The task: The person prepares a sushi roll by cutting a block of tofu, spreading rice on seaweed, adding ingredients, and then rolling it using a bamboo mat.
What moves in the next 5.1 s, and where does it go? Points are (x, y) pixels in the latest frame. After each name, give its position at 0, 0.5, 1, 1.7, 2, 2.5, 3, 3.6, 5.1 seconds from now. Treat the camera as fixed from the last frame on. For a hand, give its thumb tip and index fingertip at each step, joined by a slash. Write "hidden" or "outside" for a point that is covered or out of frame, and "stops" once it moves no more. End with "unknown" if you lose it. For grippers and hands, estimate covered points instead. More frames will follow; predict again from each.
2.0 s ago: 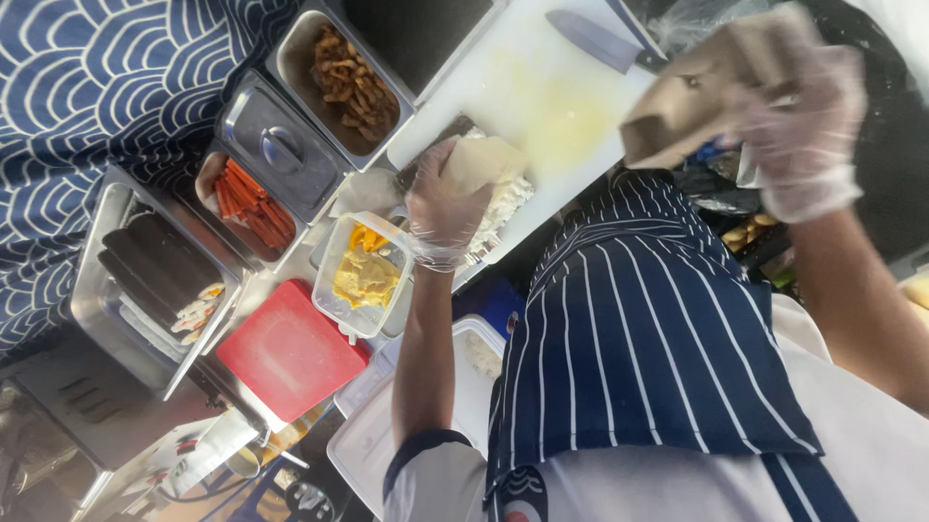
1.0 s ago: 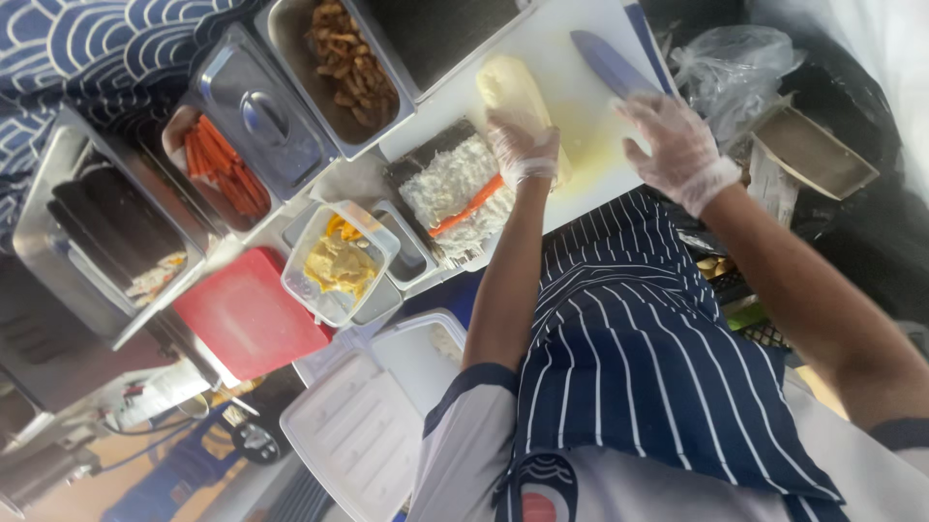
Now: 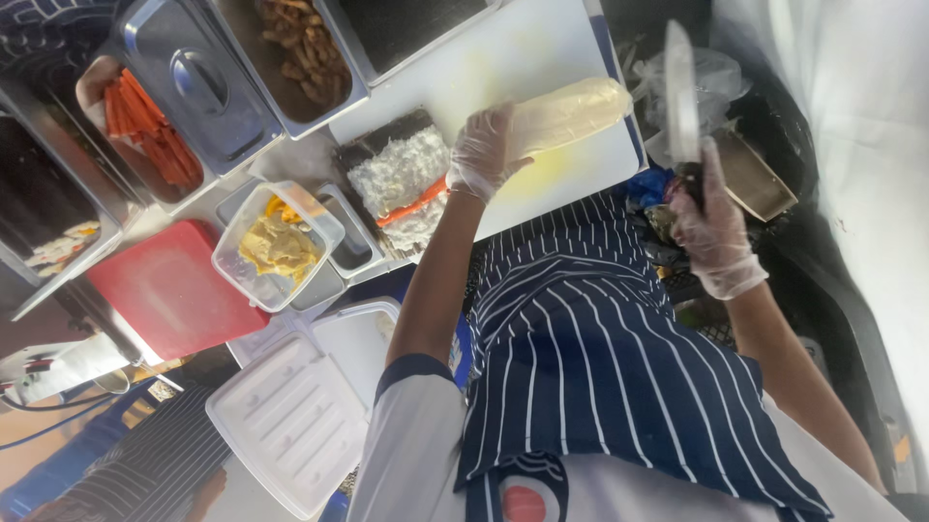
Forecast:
large pale tofu block: (569, 115) (601, 102) (610, 89) (611, 89) (622, 88) (600, 79) stops
short pale tofu chunk: hidden hidden hidden hidden hidden (558, 109) (477, 140) (308, 264) (279, 264)
black-handled kitchen knife: (685, 128) (562, 147) (542, 108) (545, 101) (561, 116) (572, 144) (584, 209) (441, 178) (475, 152)
clear plastic food container: (277, 245) (277, 245) (277, 245) (277, 245) (277, 245) (277, 245) (277, 245) (277, 245) (250, 268)
left hand: (534, 163)/(507, 96) (554, 143)/(531, 97) (553, 110)/(545, 86) (565, 123)/(547, 83) (556, 107)/(548, 82) (558, 126)/(535, 82) (479, 169)/(468, 132) (277, 314)/(250, 294) (217, 310)/(181, 323)
right hand: (684, 187)/(728, 116) (588, 218)/(591, 167) (575, 157)/(577, 115) (568, 157)/(573, 130) (578, 180)/(583, 148) (585, 198)/(590, 167) (613, 271)/(618, 238) (477, 245)/(451, 221) (401, 272)/(390, 247)

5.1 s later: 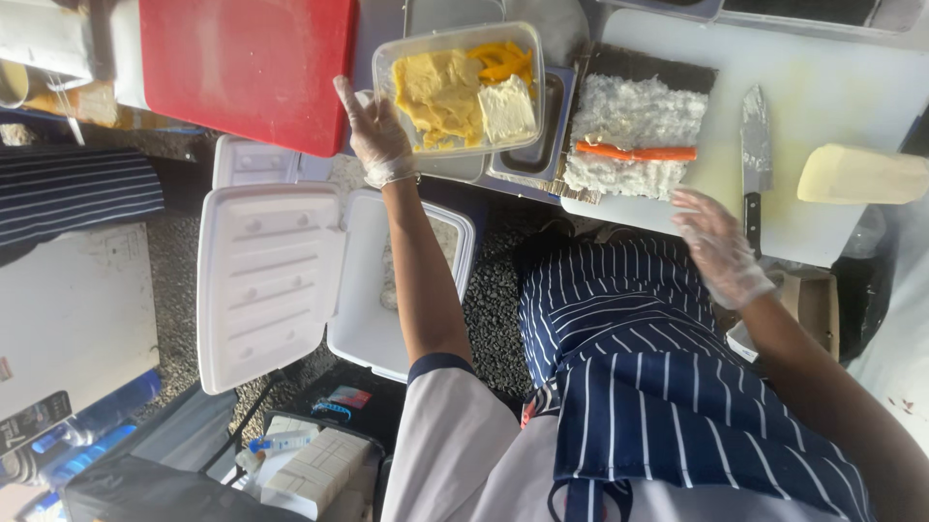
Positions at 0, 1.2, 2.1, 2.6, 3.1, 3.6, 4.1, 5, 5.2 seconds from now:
large pale tofu block: (864, 175) (864, 175) (864, 175) (828, 175) (826, 199) (718, 207) (764, 144) (769, 167) (754, 161)
clear plastic food container: (459, 91) (475, 106) stops
left hand: (385, 101)/(337, 80) (792, 199)/(922, 211) (794, 176)/(749, 135) (651, 239)/(638, 224) (819, 314)/(768, 202) (685, 262)/(686, 199) (556, 216)/(527, 163) (403, 134)/(407, 142) (395, 134)/(381, 127)
right hand: (678, 221)/(673, 191) outside/(917, 197) outside (857, 220)/(886, 156) (912, 296)/(901, 187) (781, 299)/(761, 191) (745, 175)/(758, 126) (703, 187)/(738, 125) (685, 184)/(715, 122)

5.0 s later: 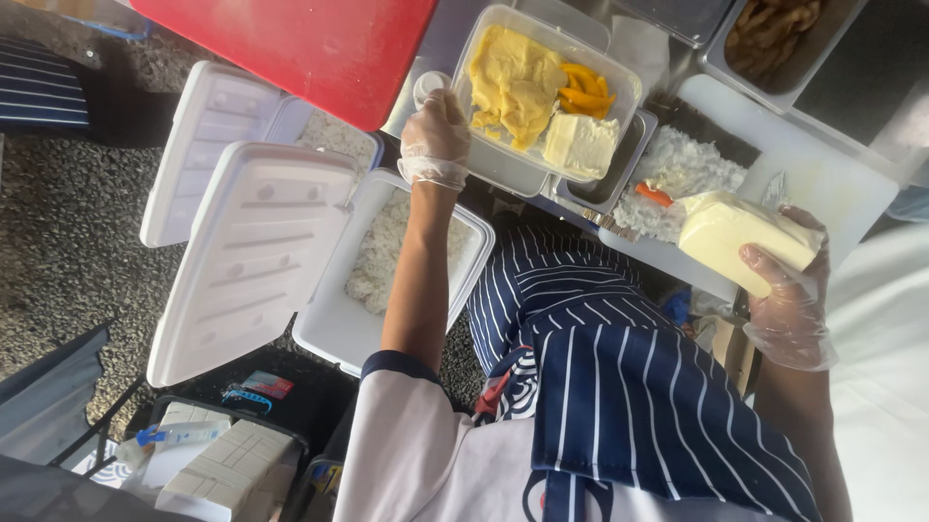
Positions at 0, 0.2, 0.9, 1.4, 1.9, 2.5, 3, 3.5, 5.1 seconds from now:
large pale tofu block: (745, 241) (736, 233) (714, 240) (712, 244) (708, 244) (702, 254) (699, 205) (527, 61) (527, 70)
clear plastic food container: (546, 96) (546, 96) (539, 85) (533, 82) (536, 77) (536, 69) (534, 75) (508, 89) hidden
left hand: (449, 92)/(444, 101) (450, 90)/(432, 75) (532, 149)/(519, 134) (528, 135)/(517, 137) (535, 128)/(525, 84) (533, 88)/(541, 76) (505, 106)/(495, 115) (471, 118)/(456, 131) unknown
right hand: (750, 251)/(787, 208) (736, 243)/(772, 198) (713, 250)/(754, 206) (711, 253)/(754, 211) (709, 254)/(749, 211) (703, 263)/(743, 225) (678, 218)/(734, 163) (513, 81)/(534, 27) (502, 97)/(521, 32)

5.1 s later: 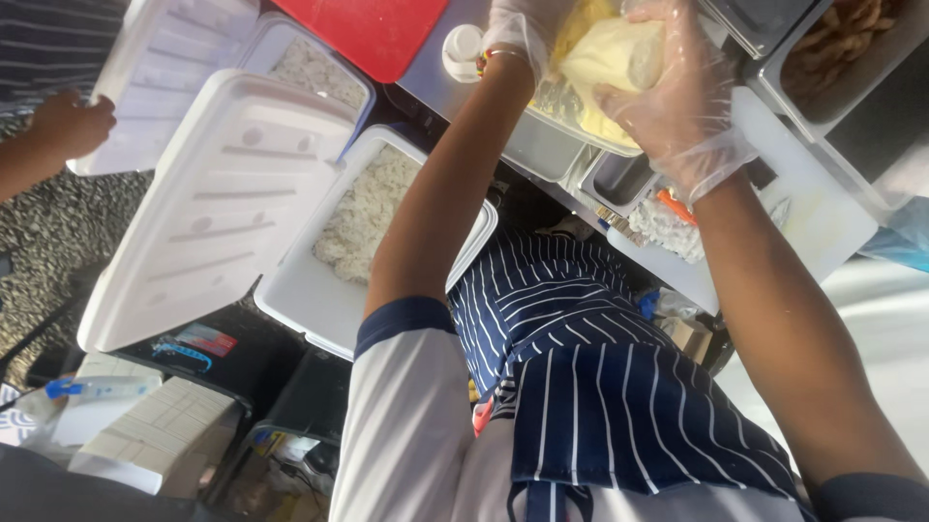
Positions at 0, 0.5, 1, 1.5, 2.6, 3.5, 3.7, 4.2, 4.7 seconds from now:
large pale tofu block: (613, 61) (557, 80) (598, 94) stops
black-handled kitchen knife: (792, 226) (792, 226) (792, 226) (792, 226) hidden (837, 305) (829, 295) stops
seaweed sheet with rice: (671, 220) (671, 220) (671, 220) (671, 220) (715, 223) (730, 230) (721, 228) (736, 246) (722, 247)
orange crab stick strip: (676, 207) (676, 207) (676, 207) (676, 207) (708, 246) (734, 255) (717, 250) (731, 269) (716, 270)
right hand: (582, 88)/(626, 18) (560, 126)/(549, 56) (839, 183)/(880, 126) outside/(882, 360) (739, 247)/(740, 253) (767, 312)/(788, 311) (748, 264)/(757, 257) (750, 272)/(748, 276) (714, 285)/(721, 278)

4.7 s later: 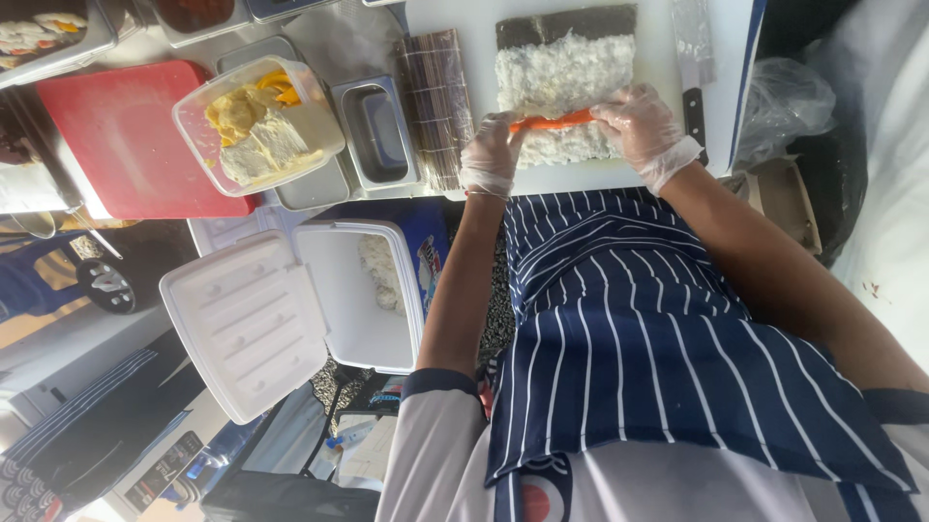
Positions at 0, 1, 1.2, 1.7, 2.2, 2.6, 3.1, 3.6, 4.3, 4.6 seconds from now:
orange crab stick strip: (557, 120) (534, 117) stops
small pale tofu morsel: hidden hidden hidden (283, 124) (397, 96) (531, 95) (555, 103) (574, 104) (607, 99) (602, 87)
left hand: (530, 127)/(514, 115) (497, 135)/(494, 123) (418, 175)/(422, 165) (337, 223)/(341, 216) (374, 199)/(376, 188) (500, 129)/(499, 116) (533, 99)/(538, 98) (558, 100)/(545, 102) (584, 89)/(585, 89) (573, 69)/(566, 83)
right hand: (598, 124)/(595, 112) (536, 122)/(543, 70) (368, 134)/(349, 123) (286, 117)/(290, 123) (396, 92)/(393, 80) (561, 91)/(554, 85) (559, 107)/(559, 94) (581, 105)/(577, 100) (625, 93)/(626, 87) (623, 78)/(619, 73)

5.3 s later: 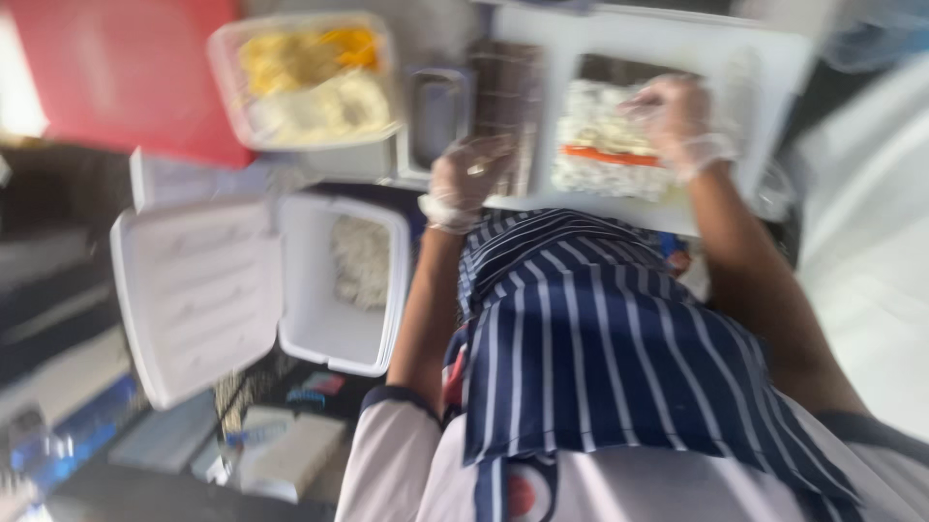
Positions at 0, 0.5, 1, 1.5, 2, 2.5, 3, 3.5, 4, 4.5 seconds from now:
small yellow omelette piece: hidden hidden hidden (238, 45) (219, 40) (629, 178) (599, 192) (617, 190) (626, 188) (635, 191)
left hand: (511, 155)/(507, 143) (344, 175)/(345, 149) (312, 256)/(320, 244) (297, 247)/(304, 233) (321, 206)/(327, 186) (519, 205)/(521, 190) (592, 181)/(588, 179) (601, 178)/(600, 178) (605, 185)/(609, 180) (617, 181)/(612, 179)
right hand: (621, 108)/(628, 102) (329, 121)/(320, 114) (278, 62)/(254, 54) (243, 56)/(238, 41) (218, 49)/(220, 32) (624, 175)/(631, 159) (609, 187)/(609, 178) (623, 191)/(630, 182) (651, 188)/(654, 183) (639, 189)/(645, 176)

